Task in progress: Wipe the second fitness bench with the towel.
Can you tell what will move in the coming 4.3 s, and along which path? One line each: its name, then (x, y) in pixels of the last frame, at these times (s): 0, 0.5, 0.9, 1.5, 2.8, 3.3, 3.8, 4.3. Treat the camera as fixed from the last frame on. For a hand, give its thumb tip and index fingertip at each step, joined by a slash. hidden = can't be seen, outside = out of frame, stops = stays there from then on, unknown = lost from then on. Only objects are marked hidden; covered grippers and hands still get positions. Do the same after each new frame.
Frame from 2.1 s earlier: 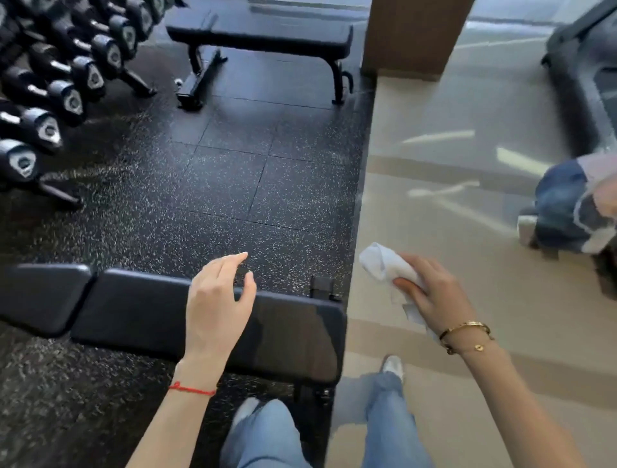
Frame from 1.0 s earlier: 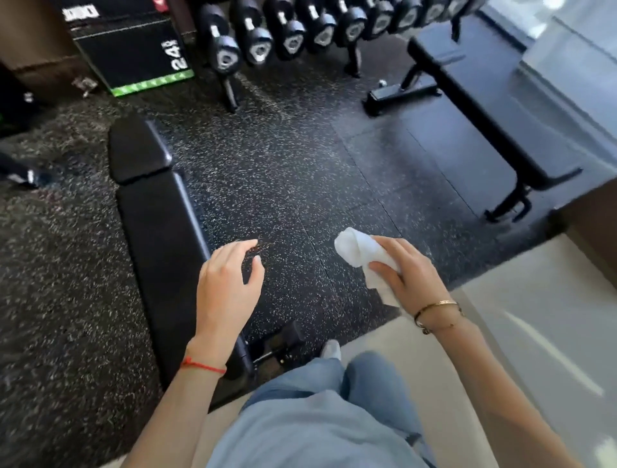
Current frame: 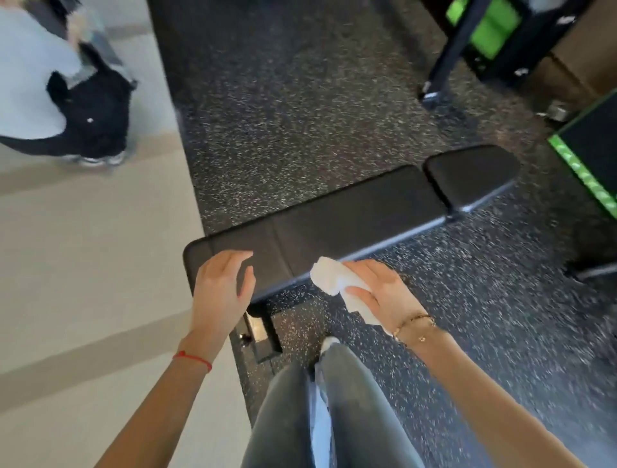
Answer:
white towel: (345, 285) (286, 273) (271, 285) (312, 267) (335, 260) (340, 257) (362, 250) (375, 245)
left hand: (246, 269)/(249, 256) (240, 277)/(236, 262) (237, 276)/(235, 262) (254, 271)/(254, 260) (302, 251)/(300, 241) (303, 250)/(300, 240) (326, 241)/(322, 232) (326, 243)/(322, 233)
right hand: (348, 284)/(345, 266) (287, 277)/(282, 265) (270, 295)/(264, 281) (310, 270)/(310, 254) (336, 265)/(330, 252) (341, 263)/(337, 249) (364, 251)/(359, 243) (382, 244)/(372, 239)

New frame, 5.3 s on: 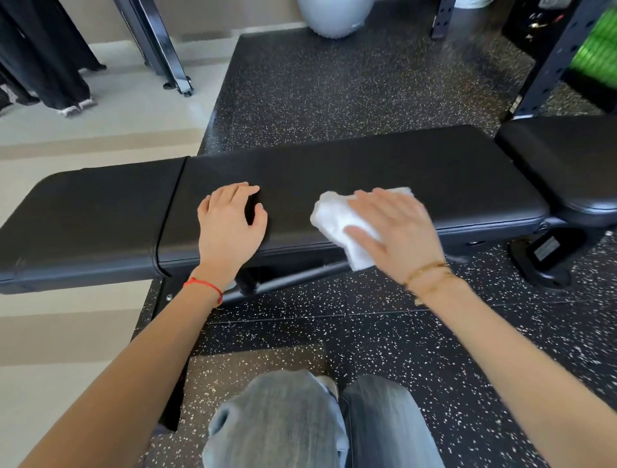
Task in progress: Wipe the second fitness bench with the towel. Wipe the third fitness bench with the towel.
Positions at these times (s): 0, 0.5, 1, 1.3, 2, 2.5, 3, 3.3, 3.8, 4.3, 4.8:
white towel: (353, 222) (375, 228) (435, 228) (392, 230) (452, 224) (466, 210) (466, 151) outside hidden hidden hidden
left hand: (255, 206)/(255, 192) (258, 204)/(257, 192) (315, 202)/(308, 187) (314, 203)/(307, 186) (313, 204)/(306, 185) (315, 203)/(307, 186) (315, 157)/(316, 143) outside unknown
right hand: (352, 225)/(356, 205) (370, 236)/(381, 207) (421, 236)/(432, 203) (379, 243)/(382, 210) (443, 238)/(447, 203) (467, 209)/(468, 189) (470, 126)/(460, 120) outside unknown

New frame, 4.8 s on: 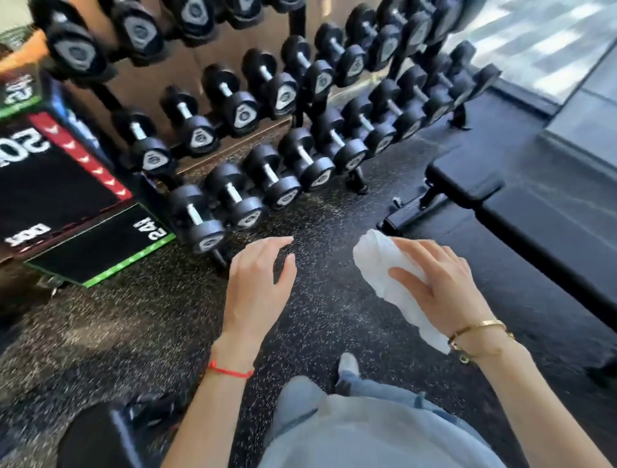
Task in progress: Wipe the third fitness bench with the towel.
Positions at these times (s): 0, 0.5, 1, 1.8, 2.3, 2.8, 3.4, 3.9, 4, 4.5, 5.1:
white towel: (395, 280) (448, 165) (478, 89) (493, 136) (455, 173) (450, 172) (458, 181) (465, 177) (473, 175) (471, 175) (480, 172)
left hand: (289, 256)/(290, 241) (377, 134)/(380, 128) (429, 61)/(433, 61) (458, 122)/(460, 122) (441, 161)/(446, 158) stops
right hand: (395, 267)/(389, 241) (453, 150)/(451, 144) (485, 75)/(489, 78) (497, 128)/(499, 133) (453, 170)/(456, 171) (449, 169)/(456, 166) (458, 178)/(466, 175) (465, 175)/(470, 174) (473, 171)/(477, 172) (470, 173)/(480, 169) (478, 171)/(486, 167)

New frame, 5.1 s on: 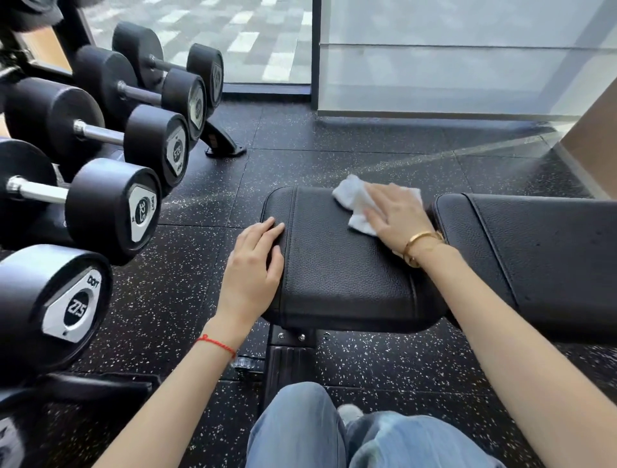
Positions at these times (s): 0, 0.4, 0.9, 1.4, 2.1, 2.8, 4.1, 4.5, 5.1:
white towel: (370, 206) (347, 294) (319, 298) (341, 297) (373, 220) (473, 276) (531, 271) (496, 228) (470, 241)
left hand: (278, 247)/(281, 226) (276, 249)/(278, 229) (278, 248)/(281, 228) (278, 249)/(280, 228) (277, 246)/(279, 226) (379, 263)/(377, 241) (433, 257)/(419, 231) stops
right hand: (368, 207)/(368, 187) (350, 316)/(339, 281) (322, 316)/(309, 289) (342, 319)/(340, 278) (365, 217)/(368, 197) (474, 289)/(473, 266) (537, 270)/(517, 248) (498, 232)/(483, 214) (476, 248)/(451, 225)

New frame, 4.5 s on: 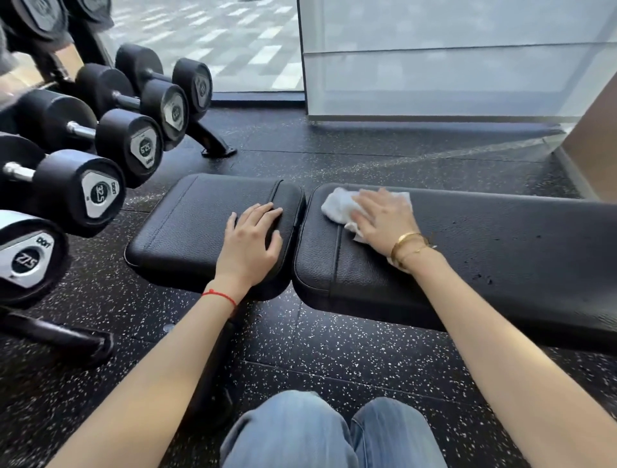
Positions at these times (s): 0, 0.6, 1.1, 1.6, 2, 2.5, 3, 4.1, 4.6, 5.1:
white towel: (357, 212) (322, 221) (348, 249) (352, 297) (338, 292) (399, 273) (396, 248) (410, 303) (486, 274) (542, 260)
left hand: (277, 232)/(279, 211) (276, 232)/(278, 210) (288, 242)/(294, 223) (290, 249)/(294, 227) (296, 247)/(295, 224) (337, 242)/(333, 219) (338, 242)/(331, 221) (339, 243)/(332, 225) (340, 241)/(334, 220) (435, 245)/(429, 218)
right hand: (351, 214)/(353, 200) (315, 226)/(315, 208) (349, 253)/(345, 231) (374, 303)/(338, 290) (341, 307)/(333, 275) (401, 277)/(401, 255) (404, 254)/(399, 233) (406, 325)/(401, 291) (481, 268)/(483, 247) (544, 253)/(547, 235)

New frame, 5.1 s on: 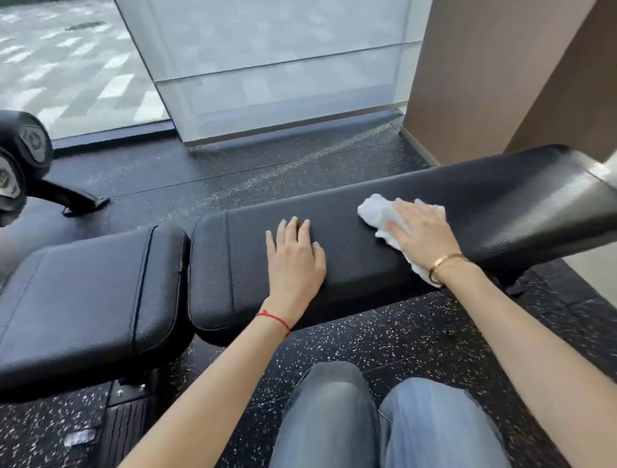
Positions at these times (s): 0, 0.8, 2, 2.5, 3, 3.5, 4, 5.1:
white towel: (395, 227) (395, 237) (454, 268) (442, 256) (470, 224) (471, 207) (504, 220) (515, 224)
left hand: (314, 243)/(304, 220) (338, 237)/(319, 218) (339, 237)/(319, 222) (347, 234)/(330, 220) (383, 231)/(365, 214) (389, 232)/(368, 214) (404, 226)/(390, 207) (440, 223)/(422, 202)
right hand: (392, 222)/(394, 205) (401, 242)/(382, 221) (468, 262)/(449, 256) (446, 256)/(433, 234) (482, 220)/(462, 204) (486, 210)/(465, 193) (516, 218)/(494, 203) (528, 227)/(508, 208)

